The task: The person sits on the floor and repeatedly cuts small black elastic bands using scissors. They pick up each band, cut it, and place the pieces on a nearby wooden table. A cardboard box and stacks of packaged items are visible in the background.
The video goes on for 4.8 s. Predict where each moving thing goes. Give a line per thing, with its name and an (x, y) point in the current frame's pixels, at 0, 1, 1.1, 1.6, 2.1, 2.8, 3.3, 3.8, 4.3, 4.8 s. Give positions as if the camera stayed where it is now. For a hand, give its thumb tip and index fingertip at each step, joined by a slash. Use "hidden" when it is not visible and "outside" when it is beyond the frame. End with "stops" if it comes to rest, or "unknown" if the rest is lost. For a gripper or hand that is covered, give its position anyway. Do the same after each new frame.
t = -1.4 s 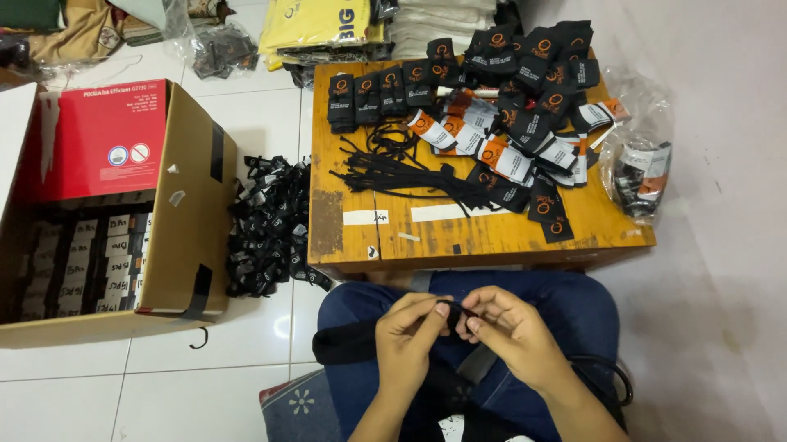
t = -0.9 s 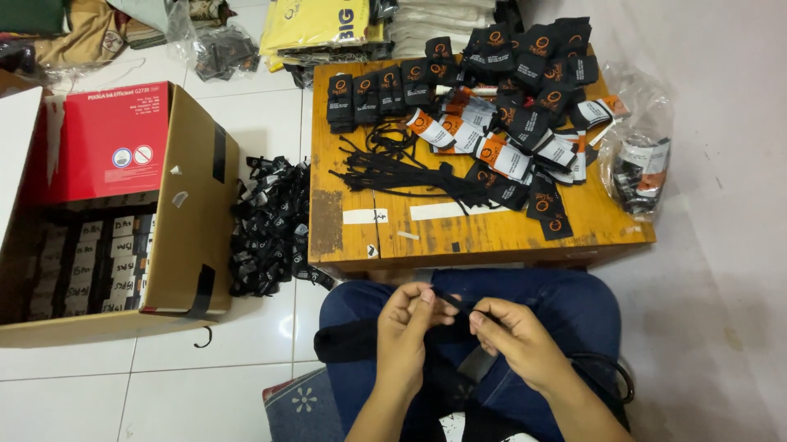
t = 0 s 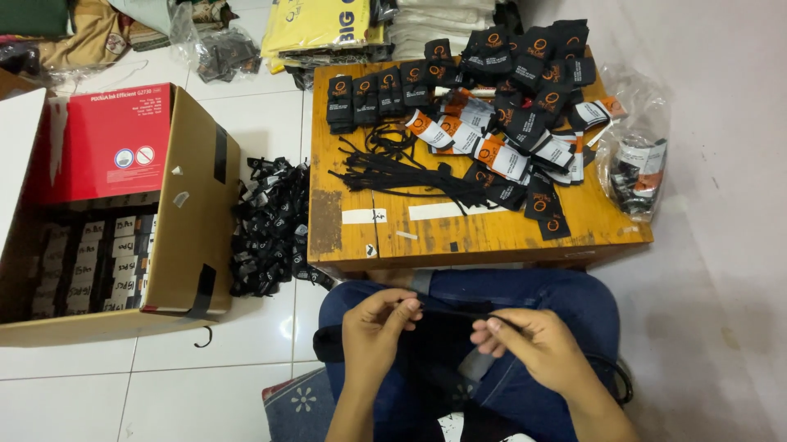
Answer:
thin black elastic band: (449, 312) (439, 330) (438, 330) (438, 327) (444, 342) (448, 370) (452, 369) (456, 378) (456, 366) (453, 365)
left hand: (415, 302)/(416, 298) (422, 314)/(433, 318) (420, 310)/(427, 318) (428, 321)/(434, 322) (448, 348)/(450, 347) (454, 378)/(445, 391) (442, 382)/(447, 378) (443, 389)/(447, 393) (443, 365)/(446, 371) (440, 364)/(442, 374)
right hand: (489, 324)/(472, 325) (449, 337)/(440, 344) (447, 337)/(437, 343) (446, 336)/(440, 329) (448, 344)/(447, 352) (452, 368)/(459, 383) (466, 371)/(461, 375) (471, 379)/(462, 380) (473, 374)/(465, 374) (470, 371)/(462, 374)

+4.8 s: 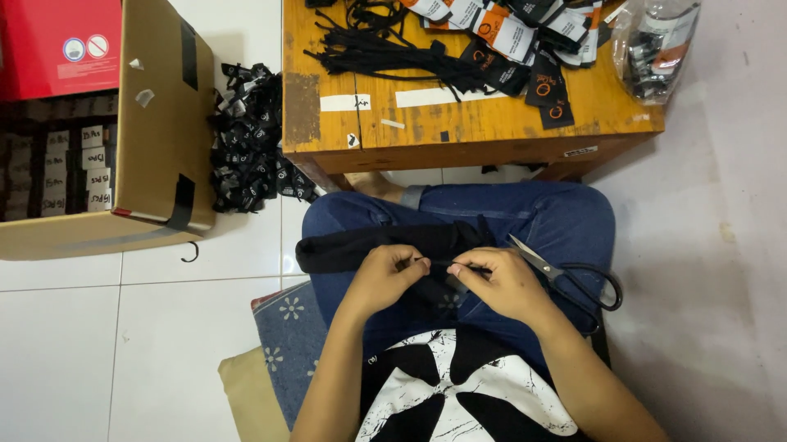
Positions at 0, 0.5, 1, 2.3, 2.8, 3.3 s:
thin black elastic band: (439, 264) (438, 266) (438, 263) (468, 206) (457, 220) (465, 202)
right hand: (456, 268)/(447, 271) (455, 272)/(449, 273) (455, 270)/(451, 270) (469, 208)/(467, 212) (458, 218)/(455, 222) (465, 197)/(466, 204)

